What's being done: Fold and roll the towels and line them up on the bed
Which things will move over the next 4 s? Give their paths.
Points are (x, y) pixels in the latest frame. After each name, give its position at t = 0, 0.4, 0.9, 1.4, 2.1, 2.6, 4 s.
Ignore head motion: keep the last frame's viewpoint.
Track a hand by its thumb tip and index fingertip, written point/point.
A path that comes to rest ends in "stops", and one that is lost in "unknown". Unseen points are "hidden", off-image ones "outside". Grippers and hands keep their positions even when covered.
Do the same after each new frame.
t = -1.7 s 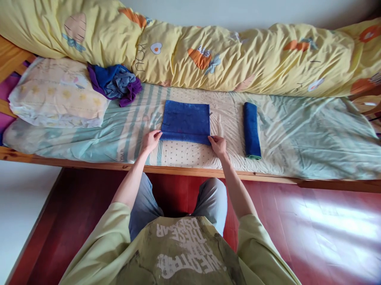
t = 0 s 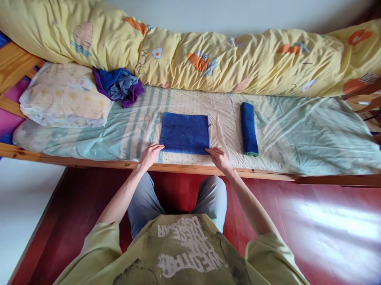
small blue square towel: (185, 133) (185, 130) (185, 130) (185, 129) (185, 125) (185, 122) (185, 119)
left hand: (157, 149)/(166, 147) (161, 138)/(163, 135) (163, 141)/(168, 140) (161, 140)/(167, 136) (165, 128)/(169, 126) (164, 125)/(165, 123) (178, 125)/(175, 114)
right hand: (211, 153)/(204, 150) (207, 140)/(209, 142) (208, 144)/(203, 141) (208, 144)/(203, 139) (206, 130)/(206, 125) (206, 127)/(205, 124) (192, 126)/(195, 116)

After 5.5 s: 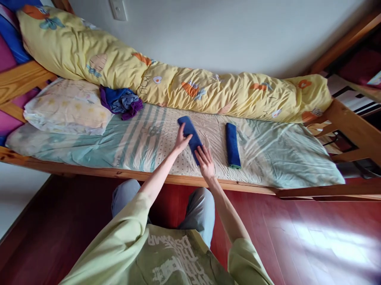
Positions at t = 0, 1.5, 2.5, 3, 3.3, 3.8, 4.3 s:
small blue square towel: (192, 139) (209, 140) (220, 144) stops
left hand: (191, 134)/(188, 122) (177, 173)/(184, 170) (180, 169)/(186, 166) stops
right hand: (200, 159)/(193, 151) (216, 163)/(216, 152) (220, 161)/(218, 149) stops

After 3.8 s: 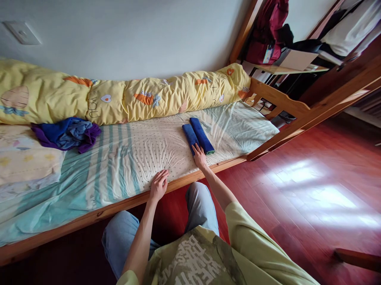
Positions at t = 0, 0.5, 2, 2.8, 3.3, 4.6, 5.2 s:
small blue square towel: (192, 140) (192, 140) (183, 140) stops
long gray-purple towel: (75, 132) (75, 132) (75, 132) (78, 123) (134, 91) (145, 154) (136, 168)
left hand: (166, 179)/(170, 173) (165, 179)/(171, 173) (99, 152)/(101, 147) (77, 107)/(78, 105) outside outside (1, 150)/outside
right hand: (198, 155)/(193, 145) (197, 155)/(192, 145) (162, 171)/(159, 166) (162, 172)/(157, 164) (141, 154)/(149, 147) (225, 126)/(221, 126) (222, 123)/(226, 130)

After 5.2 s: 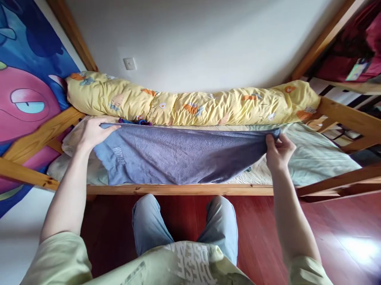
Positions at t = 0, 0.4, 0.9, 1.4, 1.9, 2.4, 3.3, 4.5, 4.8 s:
long gray-purple towel: (182, 153) (190, 146) (174, 151) (180, 153) (178, 151) (179, 151) (175, 161) stops
left hand: (119, 123)/(112, 128) (93, 129)/(84, 129) (132, 126)/(131, 123) (172, 147)/(171, 143) (143, 154)/(142, 149) (134, 163)/(139, 163) (165, 148)/(165, 143) (171, 147)/(173, 143) (155, 144)/(154, 140)
right hand: (267, 135)/(270, 143) (277, 139)/(281, 151) (229, 133)/(231, 134) (177, 150)/(178, 145) (204, 151)/(205, 147) (222, 173)/(215, 170) (173, 149)/(174, 144) (176, 147)/(174, 142) (192, 145)/(194, 141)

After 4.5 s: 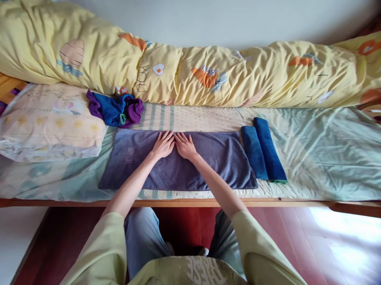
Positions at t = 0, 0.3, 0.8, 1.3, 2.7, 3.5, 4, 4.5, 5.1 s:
long gray-purple towel: (178, 162) (178, 160) (179, 159) (181, 160) (173, 162) (176, 161) (176, 161) (203, 85) (205, 100)
left hand: (171, 142)/(174, 134) (149, 137)/(146, 129) (150, 157)/(146, 147) (125, 170)/(117, 160) (188, 194)/(176, 182) (190, 189)/(185, 184) (142, 179)/(139, 173) unknown
right hand: (179, 142)/(177, 134) (203, 138)/(204, 131) (203, 155)/(205, 144) (227, 171)/(230, 159) (190, 128)/(186, 127) (182, 139)/(181, 138) (199, 113)/(197, 106) (332, 26)/(345, 15) (370, 25)/outside

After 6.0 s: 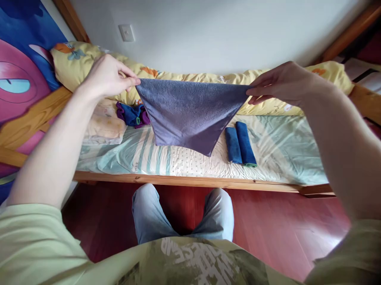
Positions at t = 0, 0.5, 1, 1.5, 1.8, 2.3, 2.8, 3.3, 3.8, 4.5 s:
long gray-purple towel: (189, 113) (192, 100) (188, 148) (187, 151) (187, 154) (187, 152) (187, 148) (186, 146) (187, 146) (188, 149)
left hand: (132, 55)/(127, 70) (160, 68)/(155, 75) (158, 164)/(162, 165) (166, 135)/(165, 135) unknown
right hand: (243, 96)/(247, 91) (230, 82)/(237, 79) (215, 167)/(212, 167) (212, 140)/(211, 140) (201, 130)/(204, 132) (204, 131)/(208, 131) (206, 132)/(208, 134) (209, 165)/(211, 164) (211, 165)/(213, 167) (211, 165)/(215, 172)

